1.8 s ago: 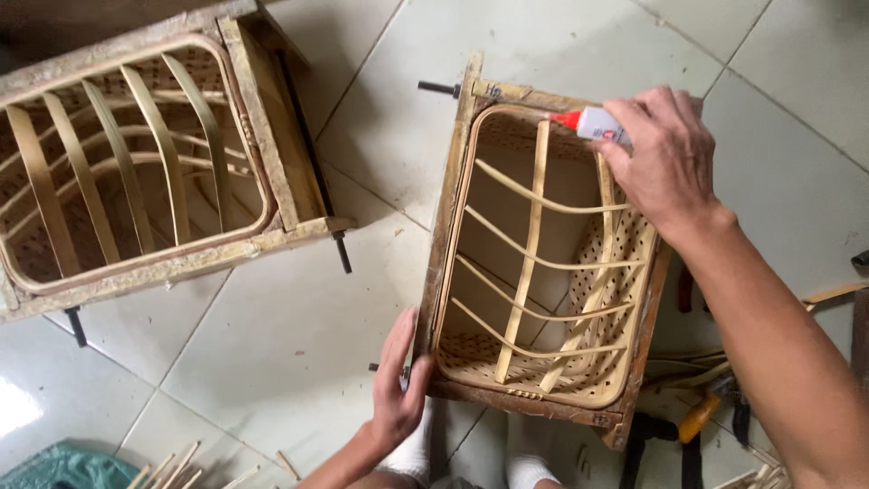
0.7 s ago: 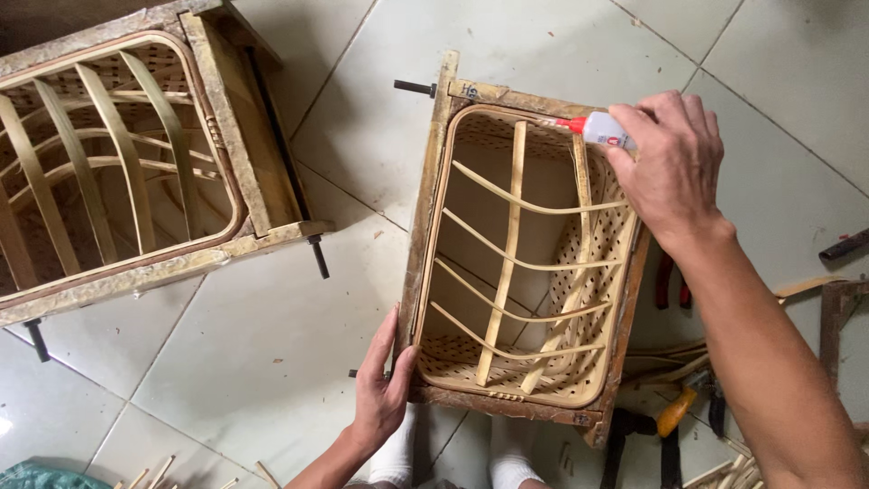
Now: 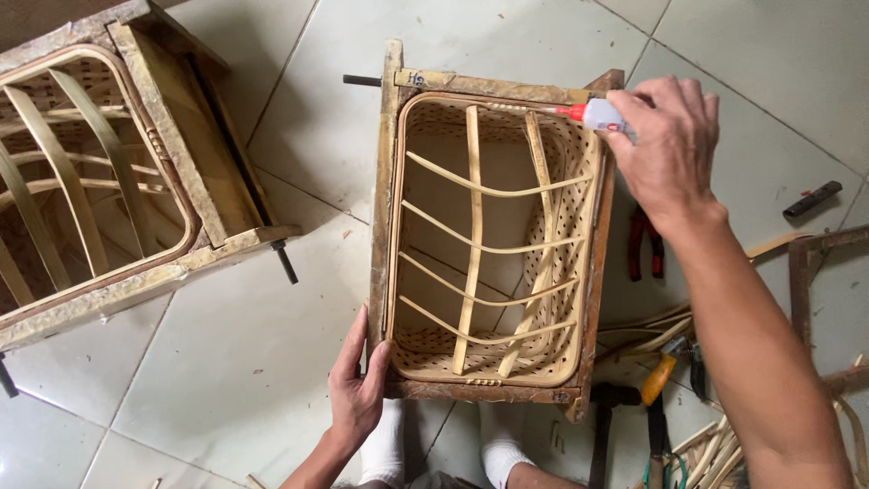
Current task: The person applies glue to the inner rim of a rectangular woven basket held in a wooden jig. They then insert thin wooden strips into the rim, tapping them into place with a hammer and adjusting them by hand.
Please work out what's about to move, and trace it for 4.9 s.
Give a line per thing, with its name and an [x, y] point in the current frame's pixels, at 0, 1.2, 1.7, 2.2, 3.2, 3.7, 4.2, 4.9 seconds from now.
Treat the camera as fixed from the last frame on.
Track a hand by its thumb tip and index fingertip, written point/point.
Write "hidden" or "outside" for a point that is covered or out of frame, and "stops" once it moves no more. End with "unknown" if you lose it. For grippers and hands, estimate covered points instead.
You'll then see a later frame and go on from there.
white glue bottle with red nozzle: [600, 115] [608, 271] [595, 310] [593, 343] [613, 397] [625, 376] [600, 396] [578, 394]
left hand: [385, 345]/[365, 307] [380, 339]/[360, 302] [379, 344]/[358, 306] [381, 348]/[360, 310] [348, 345]/[356, 314] [377, 346]/[362, 313] [385, 354]/[367, 321] [379, 360]/[364, 321]
right hand: [601, 131]/[615, 108] [609, 272]/[598, 273] [594, 311]/[589, 322] [592, 343]/[586, 352] [619, 410]/[594, 375] [626, 390]/[617, 351] [599, 412]/[591, 392] [581, 398]/[572, 401]

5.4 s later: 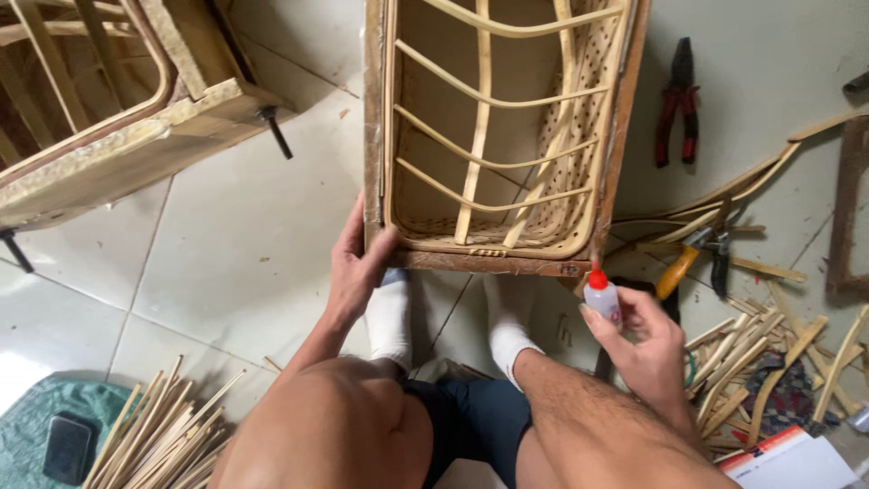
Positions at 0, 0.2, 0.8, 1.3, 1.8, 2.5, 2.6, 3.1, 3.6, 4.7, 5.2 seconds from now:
white glue bottle with red nozzle: [602, 300] [587, 286] [578, 274] [555, 273] [526, 267] [501, 266] [500, 267] [485, 264] [427, 156] [396, 86] [373, 95]
woven basket in wooden jig: [500, 109] [503, 108] [504, 114] [506, 111] [508, 109] [497, 105] [497, 104] [492, 94] [502, 105] [500, 93] [501, 90]
left hand: [392, 233]/[370, 188] [404, 244]/[371, 190] [404, 246]/[370, 192] [414, 264]/[370, 192] [415, 269]/[369, 194] [413, 271]/[370, 197] [415, 271]/[369, 198] [414, 272]/[368, 198] [396, 243]/[371, 200] stops
right hand: [590, 314]/[602, 290] [583, 304]/[600, 265] [585, 296]/[590, 257] [557, 296]/[562, 255] [539, 292]/[535, 250] [512, 288]/[505, 247] [509, 289]/[503, 248] [495, 283]/[491, 248] [446, 149]/[422, 128] [413, 69]/[382, 63] [391, 78]/[361, 69]

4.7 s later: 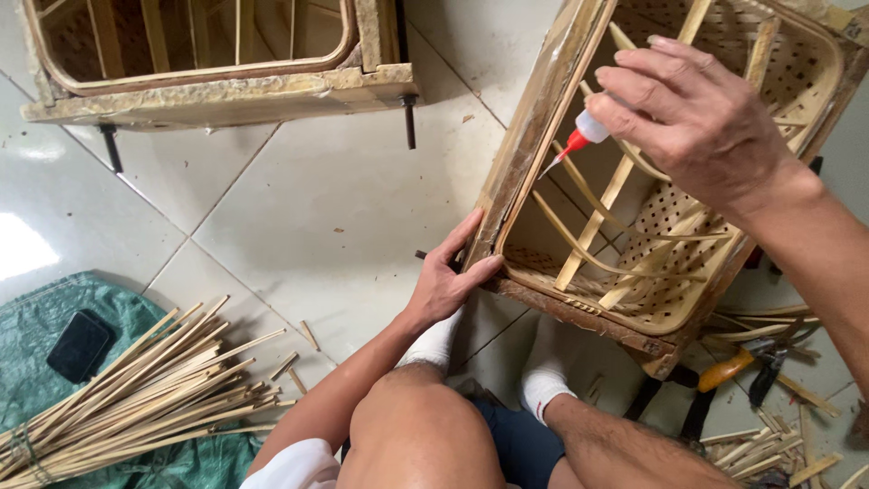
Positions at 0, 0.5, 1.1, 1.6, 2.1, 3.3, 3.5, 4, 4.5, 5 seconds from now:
white glue bottle with red nozzle: [591, 128] [571, 130] [624, 59] [621, 43] outside outside [627, 69] [572, 115] [787, 37] [786, 12]
woven basket in wooden jig: [665, 163] [666, 160] [663, 163] [668, 162] [670, 152] [658, 151] [655, 152] [653, 152] [650, 158] [646, 160]
right hand: [614, 118]/[592, 103] [597, 121]/[574, 103] [653, 39]/[638, 24] [645, 21]/[629, 9] outside outside [641, 44]/[642, 37] [591, 106]/[572, 91] [762, 64]/[808, 14] [778, 38]/outside

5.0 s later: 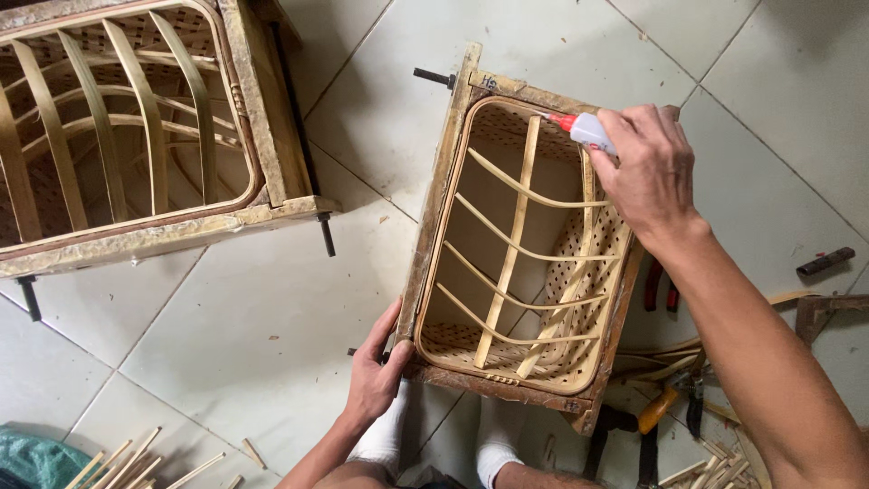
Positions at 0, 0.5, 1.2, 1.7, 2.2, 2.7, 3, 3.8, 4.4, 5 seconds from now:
white glue bottle with red nozzle: [588, 132] [582, 124] [682, 159] [625, 309] [620, 301] [634, 252] [635, 339] [589, 419] [580, 425] [562, 420]
woven basket in wooden jig: [527, 244] [521, 243] [529, 243] [519, 239] [525, 238] [526, 241] [527, 238] [524, 246] [520, 261] [523, 262]
right hand: [590, 149]/[601, 120] [596, 138]/[605, 117] [677, 178]/[695, 158] [630, 311]/[618, 312] [624, 302]/[614, 309] [643, 246]/[628, 261] [638, 341]/[623, 332] [596, 419]/[582, 416] [579, 444]/[590, 410] [563, 440]/[571, 405]

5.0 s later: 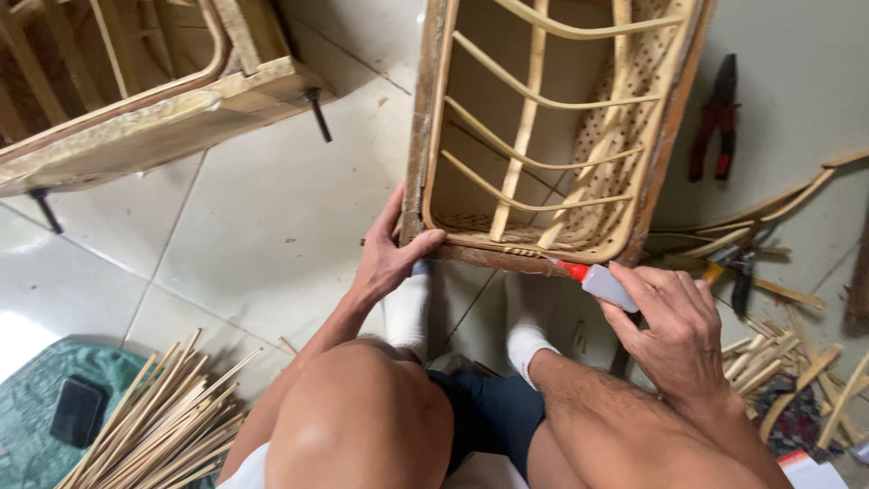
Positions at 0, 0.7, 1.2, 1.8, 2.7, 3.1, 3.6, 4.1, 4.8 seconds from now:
white glue bottle with red nozzle: [606, 285] [567, 277] [529, 268] [542, 237] outside outside outside [780, 134] [784, 125]
woven basket in wooden jig: [554, 113] [562, 107] [566, 94] [559, 92] [550, 114] [549, 114] [540, 120] [553, 138] [552, 155]
left hand: [439, 234]/[409, 175] [427, 226]/[408, 179] [420, 221]/[407, 182] [420, 218]/[410, 179] [420, 226]/[409, 184] [419, 223]/[409, 183] [396, 208]/[395, 176] outside outside
right hand: [608, 306]/[616, 267] [577, 299]/[579, 259] [542, 296]/[538, 249] [558, 262]/[557, 220] outside outside outside [761, 125]/[790, 128] outside/[661, 14]

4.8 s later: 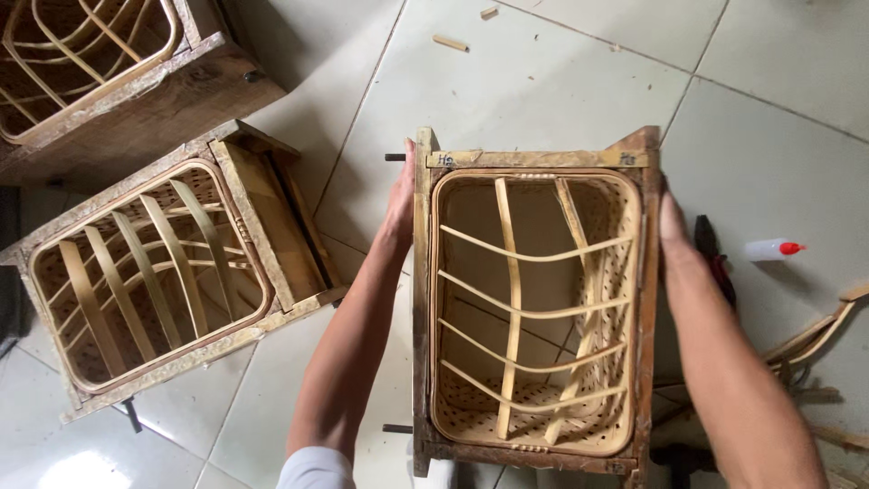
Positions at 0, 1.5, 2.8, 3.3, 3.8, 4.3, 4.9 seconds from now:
woven basket in wooden jig: [535, 310] [495, 229] [513, 258] [515, 259] [506, 284] [515, 276] [512, 272]
dark-bladed knife with long wooden handle: [728, 486] [728, 486] [613, 435] [611, 433] [572, 460] [462, 427] [448, 428]
left hand: [405, 140]/[434, 156] [420, 433]/[417, 413] [540, 405]/[563, 375] [546, 410]/[570, 378] [411, 369]/[389, 337] [430, 383]/[410, 337] [442, 383]/[412, 338]
right hand: [652, 167]/[611, 177] [672, 459]/[679, 445] [637, 474]/[620, 418] [628, 475]/[620, 424] outside/[561, 428] [471, 459]/[468, 408] [476, 453]/[443, 411]

